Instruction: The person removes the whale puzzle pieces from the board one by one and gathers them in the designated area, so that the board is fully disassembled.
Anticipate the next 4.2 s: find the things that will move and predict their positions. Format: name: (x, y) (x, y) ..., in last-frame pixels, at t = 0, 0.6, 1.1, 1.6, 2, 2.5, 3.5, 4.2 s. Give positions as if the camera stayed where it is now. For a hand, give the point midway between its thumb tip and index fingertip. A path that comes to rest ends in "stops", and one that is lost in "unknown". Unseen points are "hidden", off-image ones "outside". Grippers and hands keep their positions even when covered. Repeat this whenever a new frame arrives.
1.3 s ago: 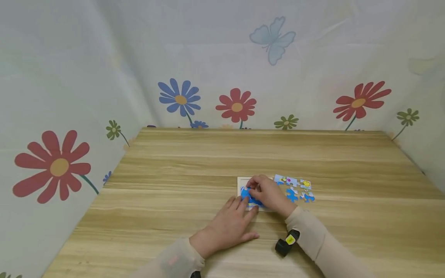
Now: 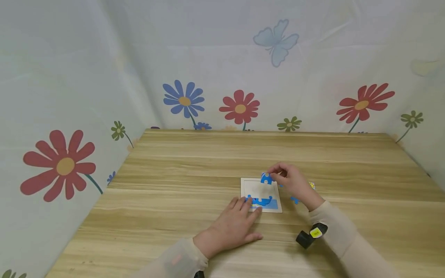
blue whale puzzle side piece: (266, 178) (282, 183) (286, 191) (283, 193) stops
right hand: (264, 173) (278, 177) (281, 184) (280, 187) (279, 188) (276, 184) (264, 196) (264, 195)

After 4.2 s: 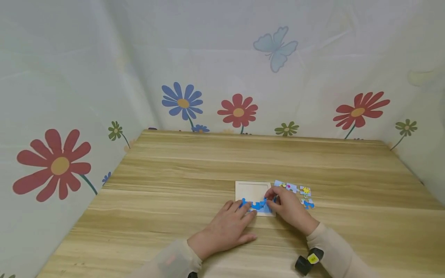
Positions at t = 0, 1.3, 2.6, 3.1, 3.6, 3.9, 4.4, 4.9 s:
light blue puzzle corner piece: (266, 206) (283, 200) (311, 213) (312, 215) stops
right hand: (261, 199) (279, 190) (303, 203) (304, 206) (304, 204) (300, 197) (284, 189) (264, 194)

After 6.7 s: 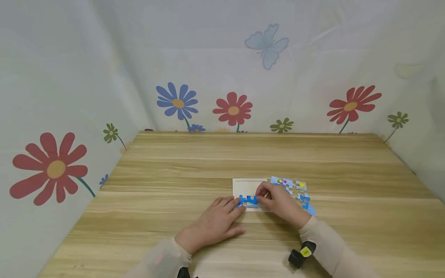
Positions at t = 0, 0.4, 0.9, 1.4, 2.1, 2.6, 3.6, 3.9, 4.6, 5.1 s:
blue and white puzzle edge piece: (252, 201) (257, 197) (271, 196) (282, 199) (292, 205) (294, 209) stops
right hand: (251, 196) (257, 192) (270, 191) (281, 193) (290, 200) (291, 203) (275, 195) (268, 194) (257, 192) (247, 193)

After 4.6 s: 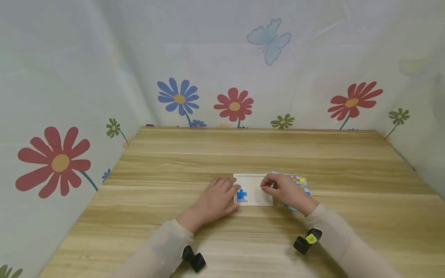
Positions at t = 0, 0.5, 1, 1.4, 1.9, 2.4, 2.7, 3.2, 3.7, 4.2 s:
blue and white puzzle corner piece: (242, 195) (242, 195) (241, 196) (241, 196) (242, 195) (246, 192) (254, 189) (270, 191) (276, 196) (279, 200)
right hand: (257, 187) (247, 188) (239, 191) (239, 191) (238, 189) (243, 185) (251, 183) (265, 184) (271, 187) (274, 191)

